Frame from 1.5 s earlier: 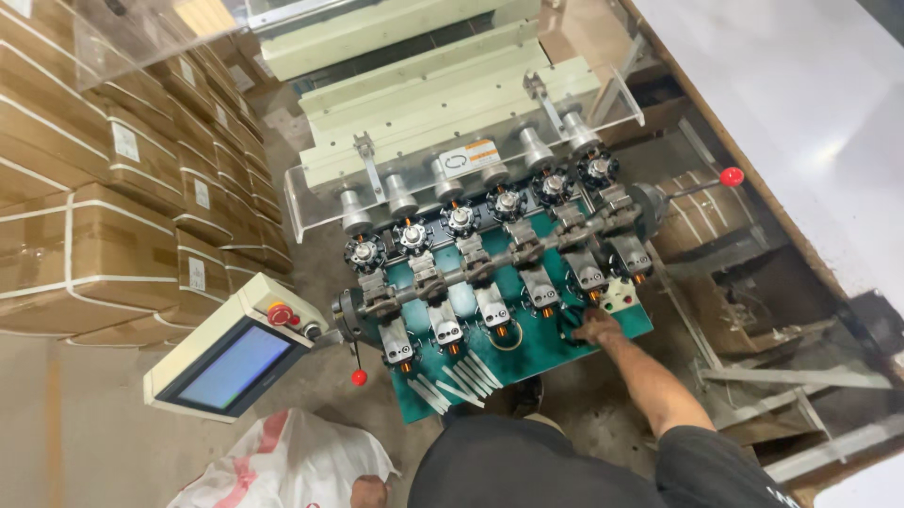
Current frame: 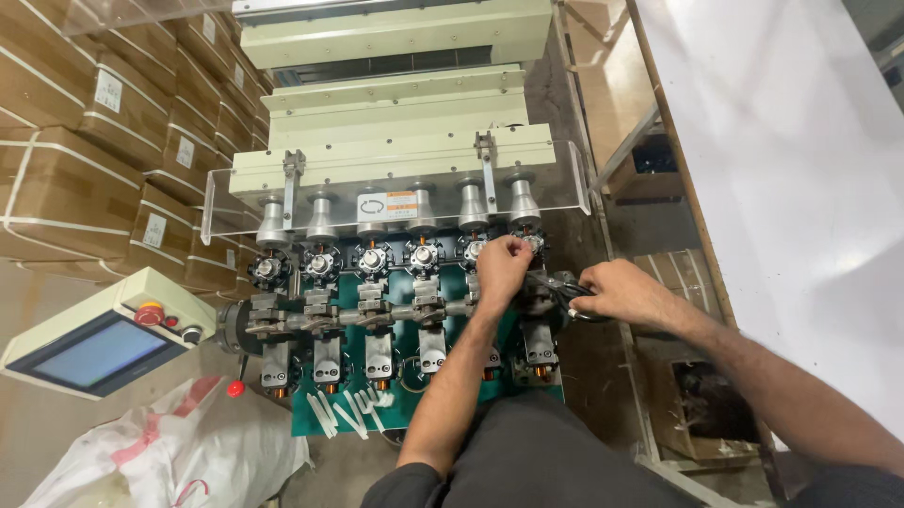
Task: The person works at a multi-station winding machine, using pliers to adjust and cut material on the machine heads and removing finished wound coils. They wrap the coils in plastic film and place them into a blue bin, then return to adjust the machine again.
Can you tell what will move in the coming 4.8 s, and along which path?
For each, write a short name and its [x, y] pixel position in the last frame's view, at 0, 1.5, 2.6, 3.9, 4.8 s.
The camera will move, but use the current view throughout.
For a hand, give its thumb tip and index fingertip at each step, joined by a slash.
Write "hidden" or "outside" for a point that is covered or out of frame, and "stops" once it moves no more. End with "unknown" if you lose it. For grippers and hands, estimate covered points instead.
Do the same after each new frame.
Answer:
black-handled scissors: [562, 291] [513, 306] [459, 307] [425, 310] [339, 314]
left hand: [530, 248]/[525, 250] [445, 246]/[445, 244] [421, 246]/[422, 245] [358, 264]/[357, 261] [339, 269]/[339, 266]
right hand: [576, 306]/[593, 300] [524, 325]/[533, 311] [477, 322]/[486, 309] [446, 325]/[459, 310] [363, 327]/[379, 309]

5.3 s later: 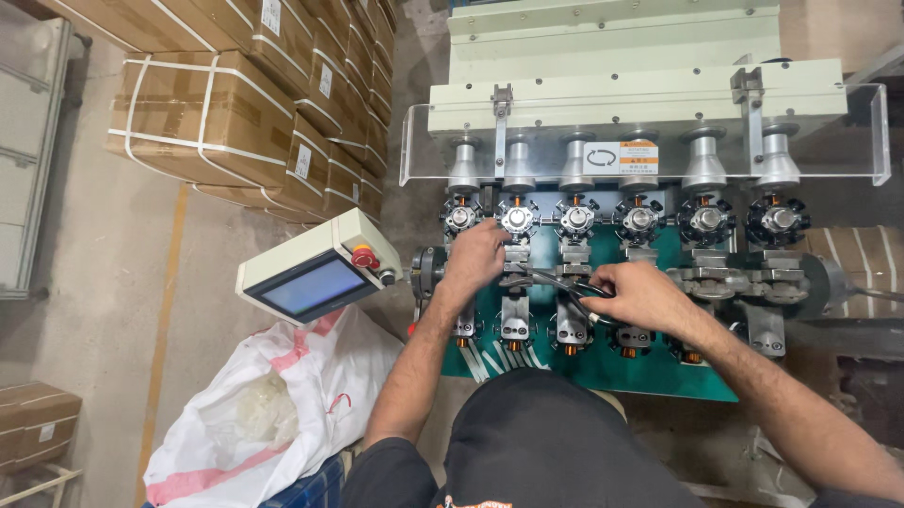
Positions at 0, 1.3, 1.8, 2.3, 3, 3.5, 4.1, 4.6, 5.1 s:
black-handled scissors: [572, 288] [538, 292] [646, 390] [645, 359] stops
black stator with copper coil: [465, 333] [465, 333] [465, 333] [465, 333] [460, 335] [473, 371] [487, 377] [483, 379] [457, 406]
left hand: [499, 246]/[507, 238] [443, 240]/[453, 229] [450, 309]/[451, 301] [433, 356]/[432, 344] [454, 283]/[472, 281] [490, 363]/[480, 349] [480, 350]/[489, 341] [486, 364]/[487, 355] [471, 404]/[465, 388]
right hand: [586, 303]/[598, 288] [544, 311]/[554, 289] [653, 409]/[655, 393] [589, 380]/[587, 376] [482, 297]/[455, 320] [490, 351]/[494, 357] [516, 367]/[508, 357] [528, 385]/[528, 378] [490, 370]/[495, 380]

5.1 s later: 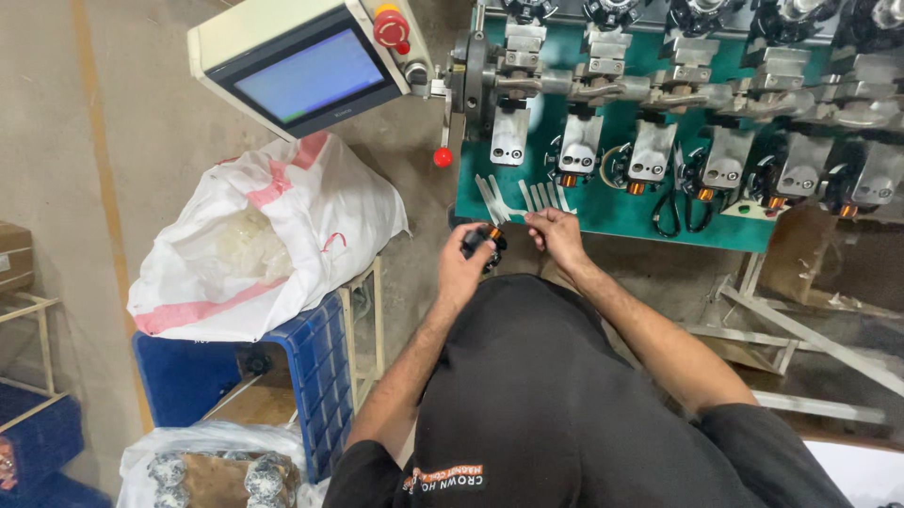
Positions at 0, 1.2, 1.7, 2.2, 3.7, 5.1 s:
black stator with copper coil: [482, 244] [524, 244] [525, 209] [526, 171] stops
black stator with copper coil: [572, 168] [572, 168] [575, 171] [556, 209] [539, 220] [498, 245]
white tape strip: [514, 213] [527, 233] hidden hidden hidden hidden
left hand: [493, 243]/[486, 227] [538, 234]/[535, 219] [558, 115]/[572, 112] [565, 212]/[556, 187] [516, 190]/[538, 188] [507, 240]/[497, 216]
right hand: [518, 207]/[522, 218] [528, 230]/[536, 223] [613, 144]/[567, 151] [558, 165]/[563, 171] [571, 204]/[557, 187] [539, 237]/[550, 247]

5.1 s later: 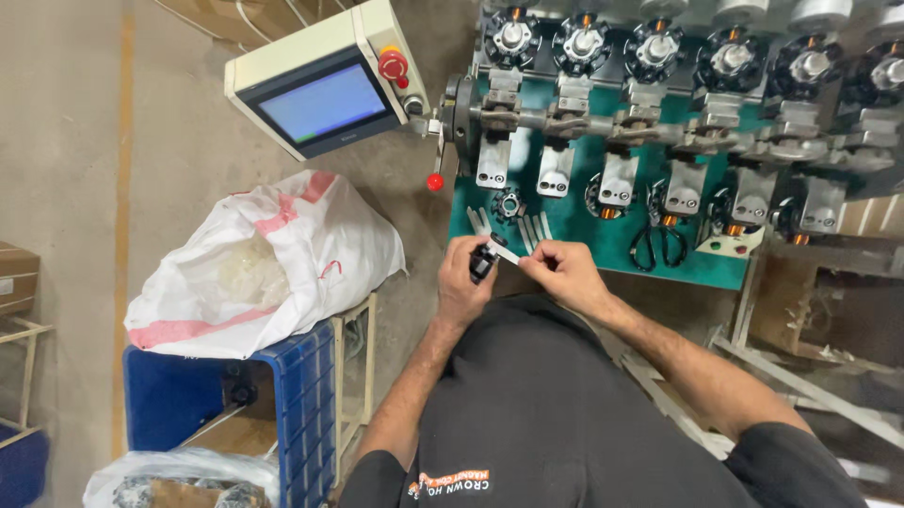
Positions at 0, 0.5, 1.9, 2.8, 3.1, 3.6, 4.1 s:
black stator with copper coil: [482, 262] [526, 251] [517, 203] stops
black stator with copper coil: [613, 202] [613, 202] [619, 207] [534, 237] [518, 237] [518, 235] [470, 271]
white tape strip: [504, 253] [537, 245] hidden hidden hidden hidden hidden
left hand: [492, 263]/[482, 239] [534, 261]/[528, 223] [602, 153]/[617, 150] [533, 222]/[534, 217] [514, 223]/[503, 207] [518, 223]/[515, 216] [475, 265]/[475, 261]
right hand: [521, 260]/[531, 270] [557, 262]/[555, 236] [653, 169]/[608, 183] [559, 239]/[555, 233] [552, 235]/[547, 226] [543, 260]/[542, 252] [523, 240]/[523, 246]

